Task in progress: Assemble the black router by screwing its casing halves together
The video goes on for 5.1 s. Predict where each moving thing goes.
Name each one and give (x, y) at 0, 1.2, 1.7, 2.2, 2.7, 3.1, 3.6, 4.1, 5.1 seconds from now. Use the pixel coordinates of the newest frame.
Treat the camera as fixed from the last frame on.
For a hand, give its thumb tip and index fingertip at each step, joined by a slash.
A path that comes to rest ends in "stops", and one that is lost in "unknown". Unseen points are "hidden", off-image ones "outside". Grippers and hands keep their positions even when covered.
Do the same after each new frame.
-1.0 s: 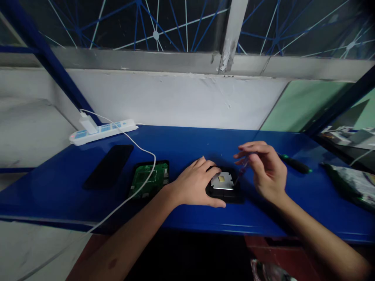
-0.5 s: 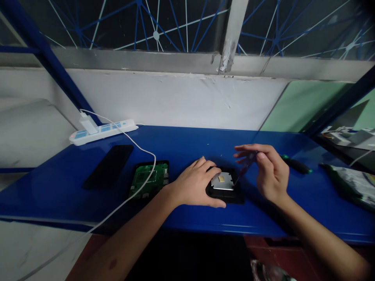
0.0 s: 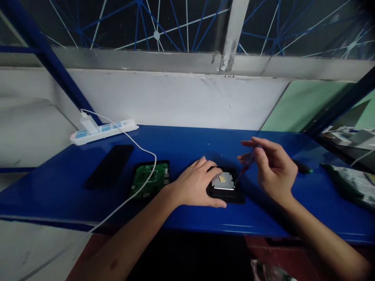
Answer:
small screwdriver with translucent purple and red handle: (244, 168) (233, 145) (237, 155) (224, 162) (217, 165) (210, 166) (209, 168) (213, 165) (217, 166)
left hand: (226, 209)/(223, 172) (229, 172)/(220, 158) (217, 207)/(215, 179) (212, 209)/(215, 189) (213, 209)/(217, 189) stops
right hand: (258, 150)/(254, 139) (245, 134)/(248, 134) (247, 137)/(242, 136) (223, 160)/(229, 140) (220, 164)/(221, 147) (205, 158)/(208, 154) (214, 162)/(207, 155) (213, 160)/(211, 147) (225, 156)/(213, 147)

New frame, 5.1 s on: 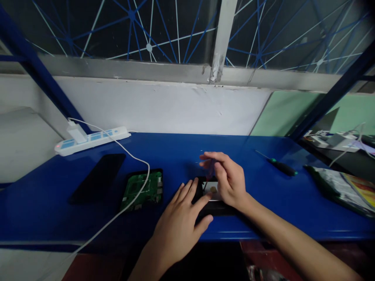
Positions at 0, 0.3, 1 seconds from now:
right hand: (216, 164)/(205, 155) (204, 168)/(202, 160) (202, 171)/(203, 159)

